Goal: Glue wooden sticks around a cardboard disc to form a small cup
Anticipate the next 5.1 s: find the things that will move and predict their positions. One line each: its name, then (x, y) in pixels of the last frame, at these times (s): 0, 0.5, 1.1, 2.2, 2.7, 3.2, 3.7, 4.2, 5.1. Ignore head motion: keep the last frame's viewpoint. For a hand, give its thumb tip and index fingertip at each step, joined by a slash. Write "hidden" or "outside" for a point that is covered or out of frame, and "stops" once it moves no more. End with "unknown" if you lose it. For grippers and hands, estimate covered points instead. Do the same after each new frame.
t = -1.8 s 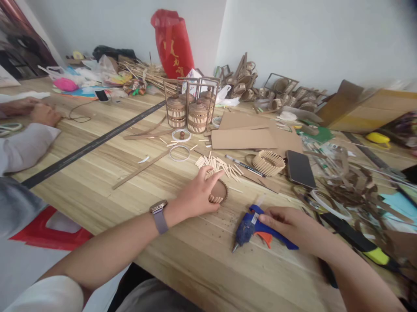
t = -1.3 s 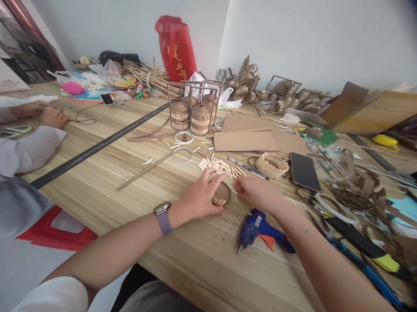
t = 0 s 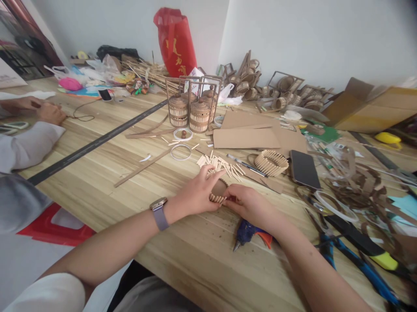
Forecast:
blue hot glue gun: (251, 230) (251, 230) (251, 230) (251, 230) (251, 230) (256, 225) (256, 219) (283, 202) (259, 213)
right hand: (226, 200)/(225, 205) (224, 200)/(224, 204) (223, 199)/(224, 204) (225, 200)/(226, 205) (237, 197)/(237, 199) (275, 235)/(268, 233) (272, 226)/(261, 218) (273, 213)/(269, 208) (249, 218)/(253, 221)

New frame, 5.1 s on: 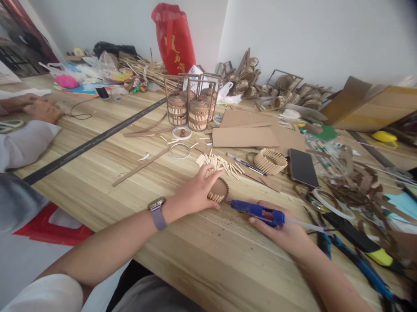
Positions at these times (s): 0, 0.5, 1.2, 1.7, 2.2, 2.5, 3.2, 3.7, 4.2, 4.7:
blue hot glue gun: (258, 211) (257, 213) (255, 214) (255, 214) (254, 214) (256, 214) (258, 217) (249, 224) stops
short wooden stick: hidden hidden hidden hidden hidden hidden hidden (233, 173) (240, 185) (226, 199)
right hand: (248, 216)/(252, 219) (247, 218)/(251, 220) (245, 216)/(256, 223) (245, 217)/(256, 224) (245, 217)/(256, 224) (247, 214)/(256, 221) (257, 198)/(265, 209) (237, 176)/(234, 176) (245, 186)/(241, 186) (230, 199)/(227, 201)

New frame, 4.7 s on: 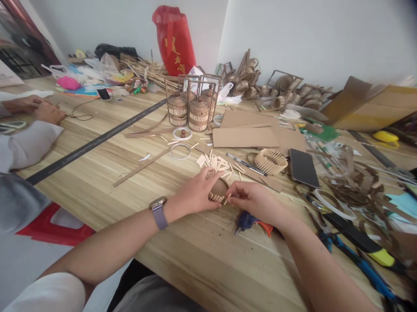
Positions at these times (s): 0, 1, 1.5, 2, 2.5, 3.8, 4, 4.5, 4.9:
blue hot glue gun: (252, 221) (252, 221) (252, 221) (252, 221) (252, 221) (277, 206) (266, 211) (256, 213) (254, 213)
left hand: (219, 204)/(226, 172) (219, 204)/(226, 172) (219, 208)/(226, 173) (221, 214)/(227, 173) (217, 204)/(225, 170) stops
right hand: (230, 199)/(228, 201) (225, 198)/(227, 203) (226, 198)/(227, 203) (225, 199)/(227, 203) (232, 196)/(228, 189) (261, 214)/(260, 211) (253, 217)/(253, 215) (246, 217)/(252, 220) (244, 217)/(250, 219)

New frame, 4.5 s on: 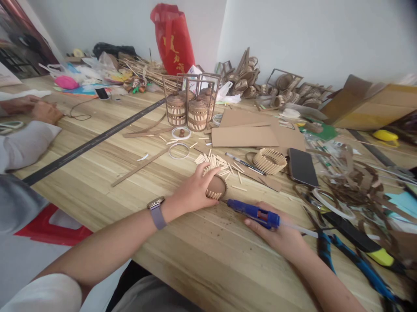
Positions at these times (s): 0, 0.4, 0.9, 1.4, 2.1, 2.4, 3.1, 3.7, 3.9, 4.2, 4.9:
blue hot glue gun: (255, 213) (253, 213) (252, 213) (252, 213) (252, 213) (252, 213) (266, 207) (253, 225) stops
short wooden stick: hidden hidden hidden hidden hidden hidden hidden hidden hidden (233, 188) (223, 200)
right hand: (244, 217)/(251, 220) (243, 217)/(249, 219) (242, 216)/(248, 218) (243, 216)/(249, 218) (243, 216)/(251, 219) (242, 216)/(252, 221) (255, 214)/(258, 218) (255, 196)/(257, 199) (244, 188)/(238, 186) (240, 190)/(234, 188) (226, 199)/(225, 204)

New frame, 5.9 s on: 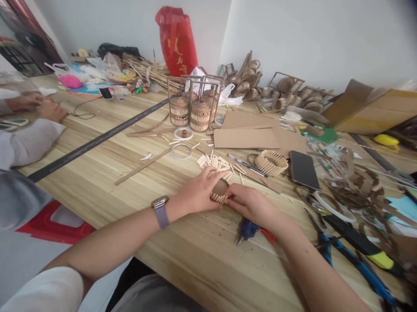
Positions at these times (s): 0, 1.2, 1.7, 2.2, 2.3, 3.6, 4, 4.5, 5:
blue hot glue gun: (253, 228) (253, 228) (258, 220) (258, 212) (260, 205) (258, 214) stops
right hand: (227, 199)/(228, 203) (247, 197)/(248, 201) (271, 231)/(272, 230) (269, 216)/(267, 213) (270, 215)/(268, 211) (246, 218)/(258, 226) (245, 218)/(258, 225) (245, 217)/(253, 223) (245, 218)/(255, 224)

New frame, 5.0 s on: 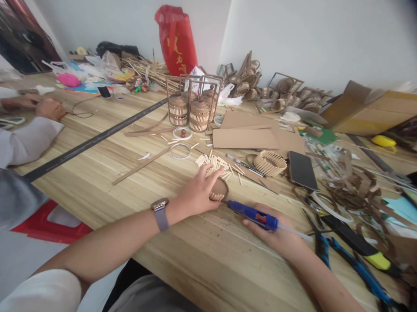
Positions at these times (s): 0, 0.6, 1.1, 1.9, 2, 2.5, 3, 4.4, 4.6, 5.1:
blue hot glue gun: (253, 216) (263, 208) (260, 219) (254, 221) (254, 221) (254, 221) (254, 221) (254, 221) (254, 221) (260, 218)
short wooden stick: hidden hidden hidden (234, 183) (236, 182) (228, 199) (224, 199) (222, 198) hidden hidden
right hand: (243, 218)/(253, 224) (251, 210)/(255, 215) (262, 208)/(272, 226) (239, 186)/(235, 183) (239, 187)/(235, 186) (231, 201)/(229, 203) (225, 200)/(226, 205) (226, 200)/(223, 202) (237, 193)/(232, 189) (275, 234)/(276, 229)

